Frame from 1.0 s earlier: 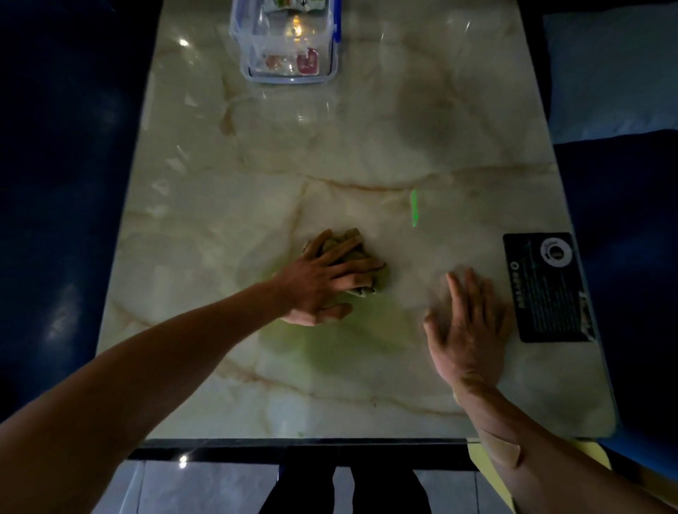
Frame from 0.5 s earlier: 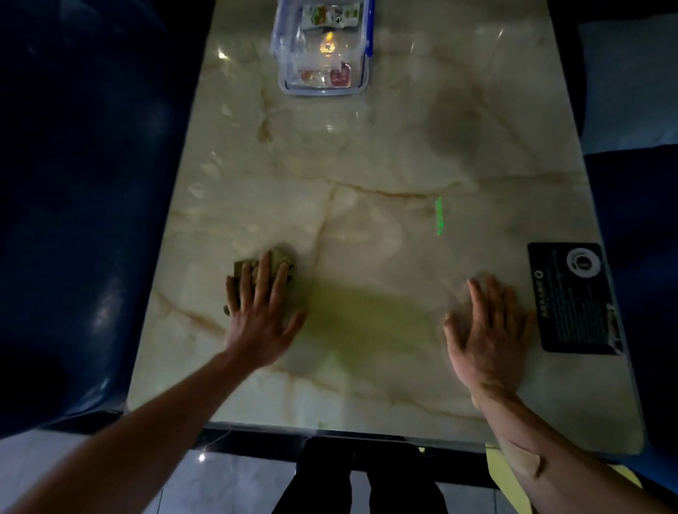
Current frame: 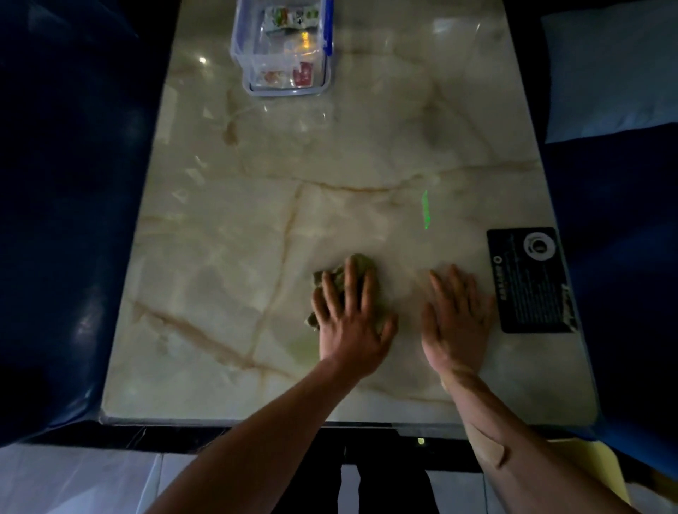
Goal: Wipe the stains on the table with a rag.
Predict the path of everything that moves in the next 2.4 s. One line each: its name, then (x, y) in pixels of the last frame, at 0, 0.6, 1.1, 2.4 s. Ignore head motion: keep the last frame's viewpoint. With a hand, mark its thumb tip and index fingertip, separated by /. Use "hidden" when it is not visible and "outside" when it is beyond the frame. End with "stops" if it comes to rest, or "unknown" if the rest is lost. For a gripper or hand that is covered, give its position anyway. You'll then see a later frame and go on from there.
olive green rag: (344, 288) (329, 319) (247, 338) (230, 378)
left hand: (395, 316)/(367, 273) (317, 362)/(353, 340) (299, 351)/(270, 318) (275, 398)/(249, 361)
right hand: (429, 304)/(437, 276) (417, 301)/(421, 271) (405, 265)/(416, 234) (401, 272)/(418, 230)

